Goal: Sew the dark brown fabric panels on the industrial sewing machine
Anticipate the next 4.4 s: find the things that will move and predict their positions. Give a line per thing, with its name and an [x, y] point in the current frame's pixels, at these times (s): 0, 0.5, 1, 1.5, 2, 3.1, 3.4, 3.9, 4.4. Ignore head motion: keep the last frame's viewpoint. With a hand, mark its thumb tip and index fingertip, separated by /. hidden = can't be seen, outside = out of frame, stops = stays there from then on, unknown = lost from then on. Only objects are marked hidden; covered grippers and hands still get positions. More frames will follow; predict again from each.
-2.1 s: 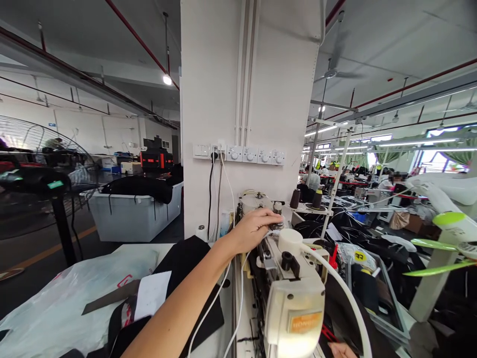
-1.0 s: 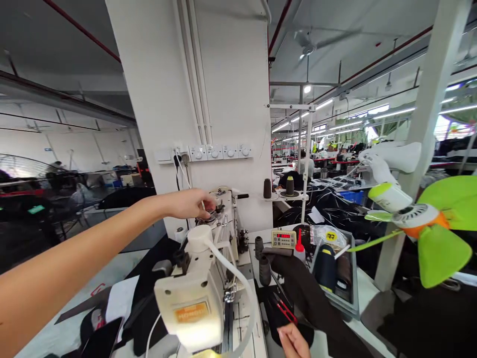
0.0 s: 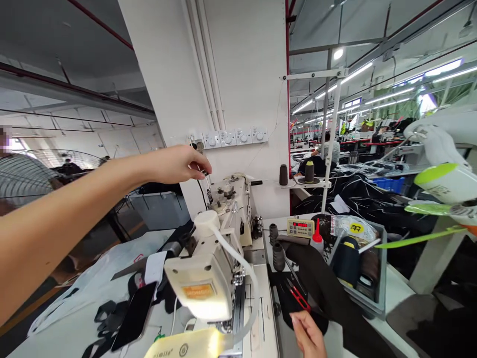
small metal thread bobbin: [204, 172] [178, 185] [191, 261] [193, 258] [200, 257] [173, 333] outside outside outside
left hand: [201, 172]/[207, 171] [181, 186]/[181, 194] [192, 266]/[193, 257] [190, 248]/[195, 249] [194, 250]/[199, 250] [172, 301]/[172, 307] outside outside outside
right hand: [294, 319]/[290, 326] [291, 321]/[289, 323] [289, 324]/[291, 321] [287, 323]/[291, 322] [283, 334]/[281, 324] [292, 347]/[296, 322] outside outside outside

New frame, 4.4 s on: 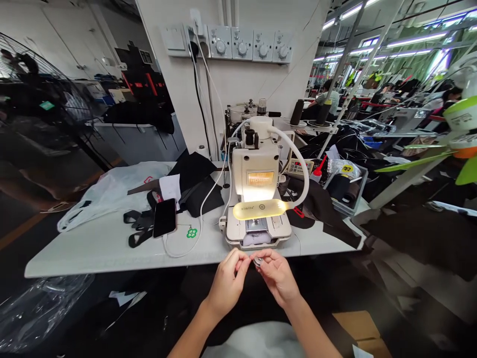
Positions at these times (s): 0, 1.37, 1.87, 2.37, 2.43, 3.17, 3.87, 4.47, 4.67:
small metal thread bobbin: [258, 262] [251, 299] [262, 296] [271, 293] [270, 289] [253, 291] [246, 280] hidden hidden
metal bobbin case: hidden hidden hidden hidden hidden [273, 272] [248, 279] [249, 274] [249, 274]
left hand: [249, 260]/[248, 269] [254, 297]/[252, 294] unknown
right hand: [260, 264]/[260, 258] [253, 303]/[249, 298] unknown

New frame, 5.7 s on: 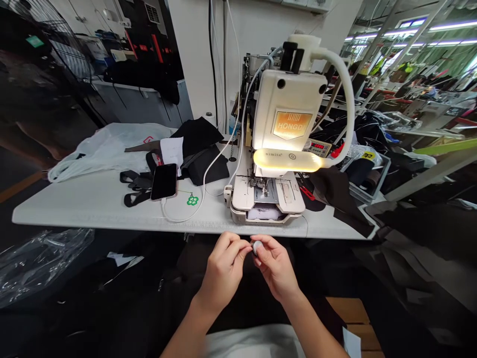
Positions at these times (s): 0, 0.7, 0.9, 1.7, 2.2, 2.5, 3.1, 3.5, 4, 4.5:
left hand: [246, 247]/[252, 250] [230, 250]/[235, 253] [231, 248]/[234, 254] [246, 252]/[245, 265] [245, 250]/[239, 269] [244, 248]/[237, 268] [233, 253]/[225, 272] [244, 255]/[250, 252] [245, 250]/[238, 263] [230, 256]/[223, 269]
right hand: [257, 246]/[254, 238] [261, 246]/[257, 240] [258, 249]/[253, 246] [254, 251]/[248, 247] [255, 248]/[249, 248] [257, 248]/[251, 248] [258, 249]/[257, 248] [256, 250]/[255, 247] [254, 249]/[253, 250] [262, 240]/[261, 240]

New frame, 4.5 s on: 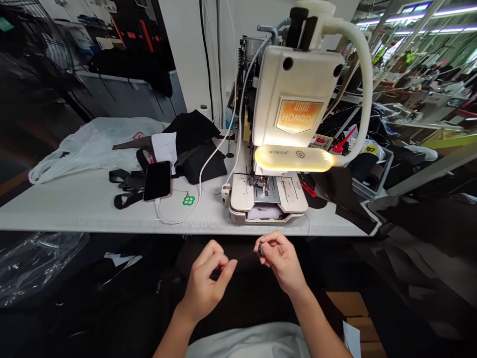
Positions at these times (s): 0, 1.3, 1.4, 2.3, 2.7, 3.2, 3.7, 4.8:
metal bobbin case: [262, 250] [250, 239] [251, 236] [265, 215] hidden hidden hidden [264, 209]
right hand: [263, 243]/[263, 243] [249, 249]/[251, 232] [251, 242]/[254, 229] [264, 216]/[270, 209] [263, 202]/[267, 196] [262, 201]/[268, 199] [262, 201]/[270, 195] [264, 209]/[269, 204]

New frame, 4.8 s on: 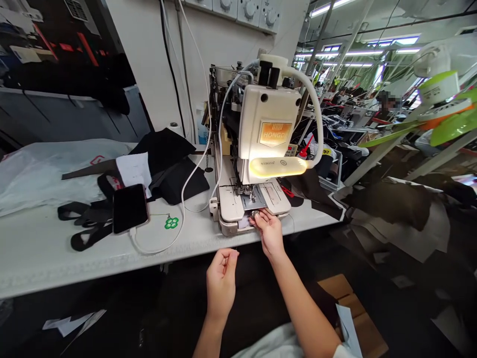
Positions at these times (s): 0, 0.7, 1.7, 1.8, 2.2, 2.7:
left hand: [237, 251]/[238, 257] [232, 252]/[233, 256] [275, 248]/[275, 255] [278, 246]/[279, 254] [269, 243]/[267, 249] [267, 242]/[266, 248]
right hand: [254, 214]/[257, 209] [252, 216]/[254, 209] [256, 210]/[260, 209] [254, 207]/[258, 208] [252, 207]/[255, 206] [250, 205]/[252, 201]

